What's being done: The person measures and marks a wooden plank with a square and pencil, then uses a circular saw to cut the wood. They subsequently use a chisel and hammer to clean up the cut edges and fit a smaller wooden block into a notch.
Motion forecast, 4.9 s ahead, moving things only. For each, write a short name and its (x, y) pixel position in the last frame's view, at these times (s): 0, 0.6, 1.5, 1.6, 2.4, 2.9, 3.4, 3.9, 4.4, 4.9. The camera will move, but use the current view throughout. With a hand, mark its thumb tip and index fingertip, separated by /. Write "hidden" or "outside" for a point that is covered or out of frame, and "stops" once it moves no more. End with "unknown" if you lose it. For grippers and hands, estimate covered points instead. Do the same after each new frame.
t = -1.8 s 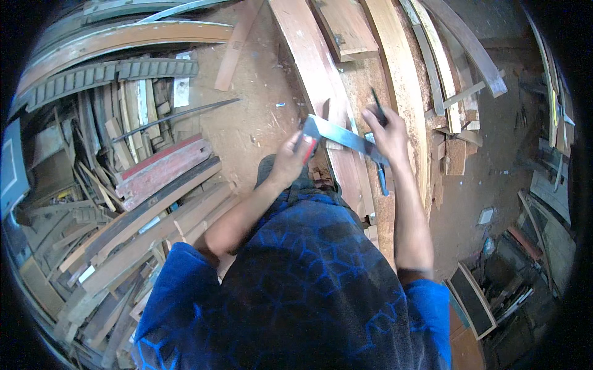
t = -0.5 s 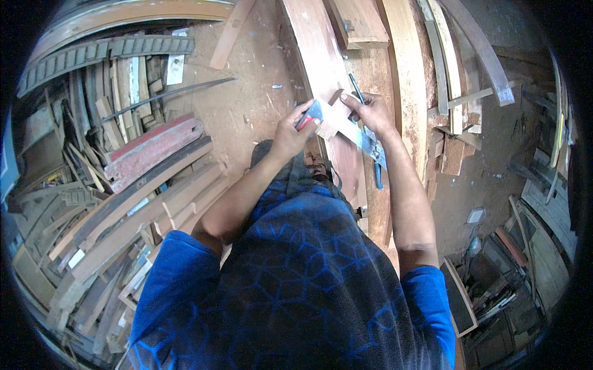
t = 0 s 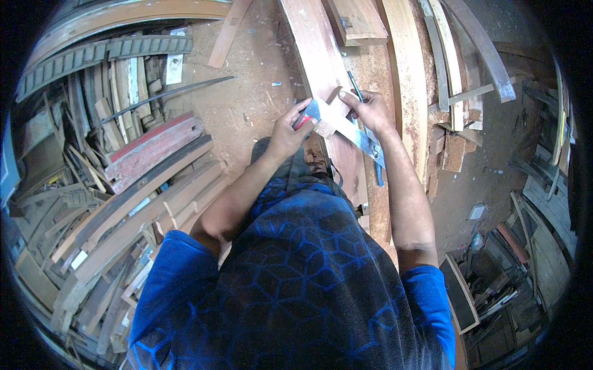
metal try square with red handle: (340, 124) (340, 123) (341, 123) (341, 124) (412, 116) (422, 123) stops
dark pencil: (357, 88) (365, 88) (363, 114) (357, 111) (423, 135) (414, 160) (394, 224) hidden hidden hidden
small slotted wooden block: (333, 112) (334, 111) (333, 111) (333, 111) (337, 110) (346, 140) (375, 224) (382, 212) stops
left hand: (316, 121)/(311, 102) (317, 120)/(312, 101) (317, 120)/(310, 101) (316, 120)/(309, 101) (331, 100)/(316, 78) (340, 161)/(331, 128) (369, 246)/(364, 227) (374, 234)/(364, 214) stops
right hand: (342, 96)/(347, 103) (356, 91)/(363, 98) (354, 118)/(353, 112) (349, 114)/(349, 108) (404, 130)/(411, 122) (398, 156)/(403, 152) (386, 226)/(383, 219) (392, 210)/(392, 202) (392, 208)/(393, 199) (391, 206)/(393, 197)

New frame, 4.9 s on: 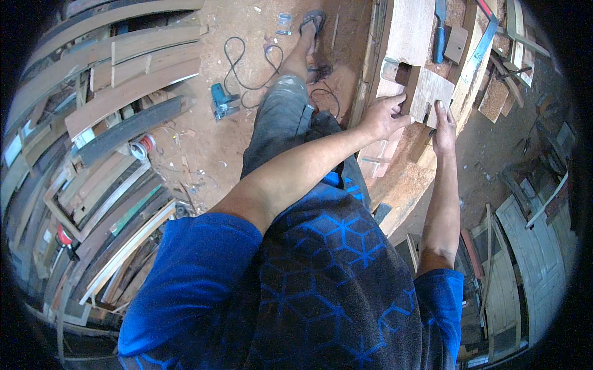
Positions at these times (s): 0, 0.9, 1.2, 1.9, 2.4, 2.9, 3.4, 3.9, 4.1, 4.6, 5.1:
dark pencil: hidden hidden hidden hidden hidden hidden (449, 104) (449, 104) (450, 104) (450, 104) (388, 138)
small slotted wooden block: (430, 96) (440, 84) (439, 80) (436, 81) (427, 98) (427, 97) (428, 98) (428, 98) (428, 97) (428, 98) (393, 90)
left hand: (413, 122)/(404, 95) (420, 114)/(409, 94) (418, 112)/(408, 92) (413, 113)/(405, 93) (410, 111)/(400, 91) (409, 110)/(400, 90) (408, 111)/(399, 91) (408, 111)/(400, 93) (409, 110)/(400, 91) (410, 110)/(401, 91) (389, 70)/(378, 48)
right hand: (439, 103)/(436, 99) (454, 92)/(448, 88) (450, 85)/(444, 81) (448, 88)/(445, 85) (439, 104)/(434, 100) (439, 103)/(435, 98) (437, 101)/(436, 100) (437, 100)/(436, 100) (436, 100)/(436, 100) (438, 100)/(435, 100) (389, 123)/(378, 119)

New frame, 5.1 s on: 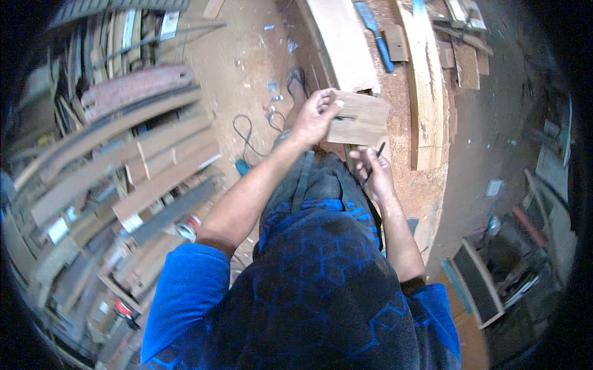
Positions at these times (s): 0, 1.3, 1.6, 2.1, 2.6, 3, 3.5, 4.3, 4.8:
dark pencil: (375, 160) (365, 137) (361, 137) (367, 139) (366, 138) (369, 137) (387, 132) stops
small slotted wooden block: (358, 119) (342, 120) (343, 119) (345, 118) (347, 117) (347, 118) (342, 125) (348, 122) (347, 123)
left hand: (344, 106)/(332, 90) (325, 109)/(317, 99) (331, 108)/(322, 90) (338, 113)/(333, 99) (344, 111)/(340, 94) (342, 112)/(338, 96) (335, 112)/(334, 96) (345, 113)/(340, 97) (344, 114)/(339, 99)
right hand: (370, 148)/(362, 148) (358, 131)/(370, 126) (353, 131)/(367, 124) (359, 132)/(372, 124) (358, 130)/(371, 123) (362, 130)/(371, 125) (391, 120)/(374, 122) (381, 121)/(373, 122) (381, 122)/(372, 123)

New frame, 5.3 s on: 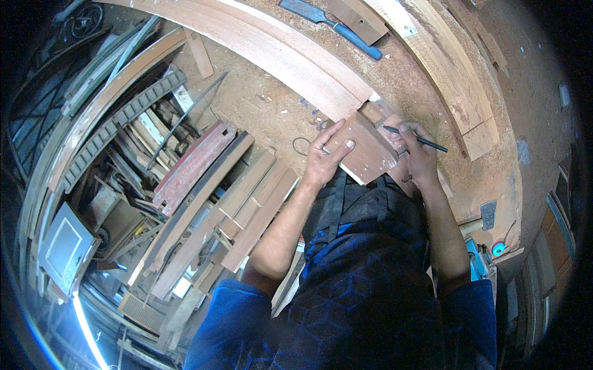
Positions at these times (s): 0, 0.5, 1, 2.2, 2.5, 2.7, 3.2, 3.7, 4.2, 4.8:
metal try square with red handle: (393, 12) (393, 12) (393, 12) (393, 12) (393, 12) (393, 12) (393, 12) outside outside (242, 23)
dark pencil: (416, 139) (416, 139) (415, 138) (408, 134) (408, 134) (409, 134) (439, 128) outside outside (359, 56)
small slotted wooden block: (364, 148) (363, 148) (363, 149) (362, 149) (361, 149) (363, 149) (330, 129) (269, 45) (268, 43) (262, 57)
left hand: (353, 143)/(346, 122) (352, 143)/(344, 123) (351, 144)/(343, 124) (349, 142)/(342, 124) (348, 143)/(341, 123) (348, 143)/(341, 123) (322, 121)/(313, 101) (265, 31)/(249, 12) (299, 69)/(256, 41) (283, 81)/(253, 68)
right hand: (402, 126)/(396, 129) (401, 126)/(396, 129) (401, 127)/(396, 129) (392, 127)/(387, 131) (391, 127)/(386, 132) (391, 127)/(387, 132) (424, 109)/(415, 110) outside outside (327, 53)/(326, 48)

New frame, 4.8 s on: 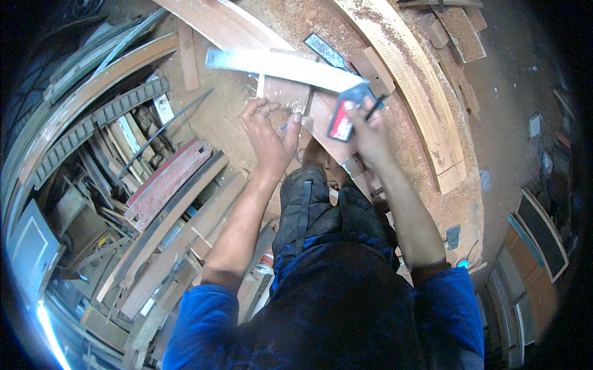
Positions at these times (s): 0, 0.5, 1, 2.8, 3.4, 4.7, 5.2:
metal try square with red handle: (320, 75) (289, 85) (288, 84) (264, 81) (266, 82) (451, 132) (447, 131)
dark pencil: (372, 110) (335, 111) (337, 109) (286, 56) (312, 68) (466, 147) (458, 149)
small slotted wooden block: (285, 92) (287, 72) (288, 72) (277, 74) (282, 71) (294, 87) (315, 140)
left hand: (300, 119)/(276, 102) (320, 137)/(305, 97) (323, 136)/(307, 94) (327, 132)/(307, 93) (330, 133)/(309, 93) (305, 118)/(270, 80) (326, 181)/(288, 124)
right hand: (347, 103)/(345, 97) (315, 108)/(313, 104) (315, 110)/(312, 105) (276, 62)/(277, 59) (304, 73)/(310, 70) (456, 147)/(459, 143) (449, 150)/(452, 145)

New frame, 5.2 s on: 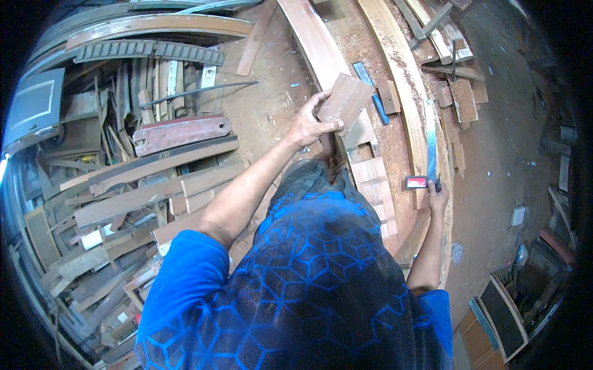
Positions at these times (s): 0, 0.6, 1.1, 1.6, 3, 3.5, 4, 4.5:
dark pencil: (438, 184) (484, 273) hidden hidden hidden hidden hidden hidden
small slotted wooden block: (345, 104) (342, 134) (352, 158) (347, 168) (384, 227) (389, 260) (393, 270) (385, 246)
blue electric planer: hidden hidden (399, 305) (399, 305) (380, 320) (386, 335) (405, 319) (405, 319)
hatchet with wooden handle: (400, 270) (400, 270) (400, 270) (400, 270) (400, 270) (400, 270) (400, 270) (400, 301)
left hand: (344, 126)/(330, 93) (330, 160)/(332, 118) (332, 179)/(342, 141) (327, 186)/(341, 154) (357, 237)/(387, 223) (366, 259)/(394, 256) (370, 266)/(398, 265) (363, 243)/(391, 243)
right hand: (430, 181)/(434, 182) (474, 274)/(496, 260) unknown

